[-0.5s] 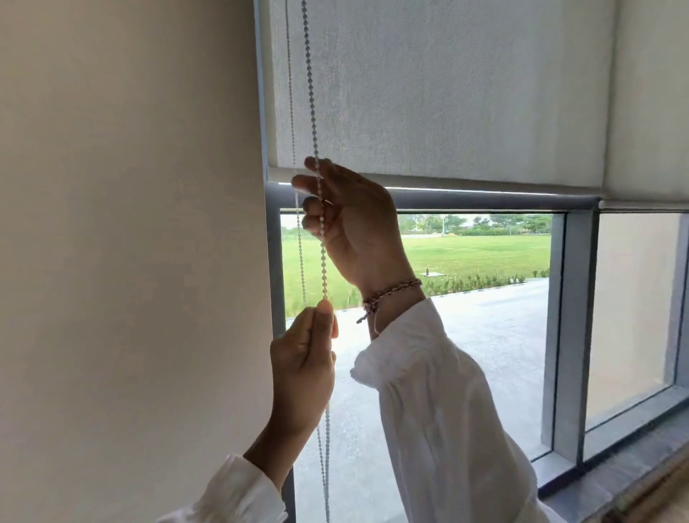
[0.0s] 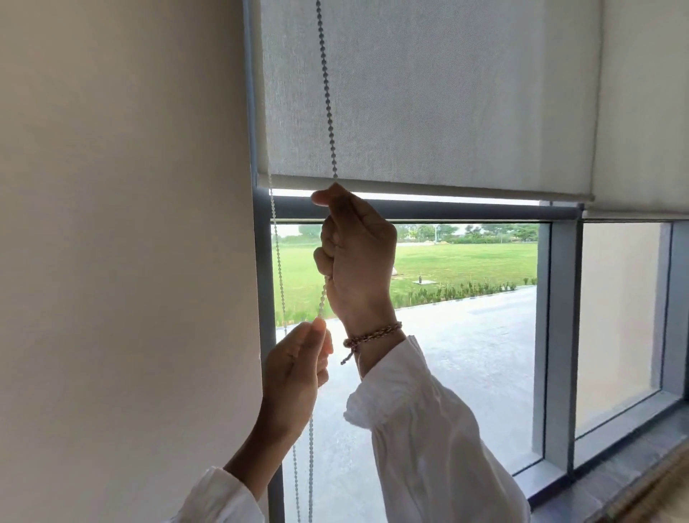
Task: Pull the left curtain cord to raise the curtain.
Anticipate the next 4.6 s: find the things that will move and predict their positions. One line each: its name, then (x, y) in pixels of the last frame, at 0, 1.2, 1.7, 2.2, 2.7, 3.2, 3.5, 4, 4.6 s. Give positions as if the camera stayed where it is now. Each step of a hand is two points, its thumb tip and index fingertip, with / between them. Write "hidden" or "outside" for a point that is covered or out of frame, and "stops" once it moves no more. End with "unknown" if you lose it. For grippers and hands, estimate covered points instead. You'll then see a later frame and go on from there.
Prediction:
beaded blind cord loop: (325, 283) (356, 272) (326, 266) (337, 284) (337, 292) (329, 316) (330, 316) (332, 310) (309, 269)
gray roller blind: (431, 99) (442, 88) (437, 97) (433, 99) (427, 97) (426, 100) (428, 103) (438, 114) (491, 128)
left hand: (324, 320)/(331, 358) (332, 277)/(303, 257) (331, 291)/(344, 321) (337, 341)/(350, 369) (334, 343)/(353, 366) (329, 363)/(345, 381) (334, 361)/(345, 378) (329, 357)/(343, 382) (355, 323)/(323, 297)
right hand: (329, 196)/(312, 201) (359, 180)/(345, 179) (371, 234)/(375, 214) (324, 207)/(311, 206) (331, 204)/(314, 201) (328, 231)/(310, 226) (330, 226)/(312, 221) (330, 226)/(323, 241) (359, 241)/(356, 234)

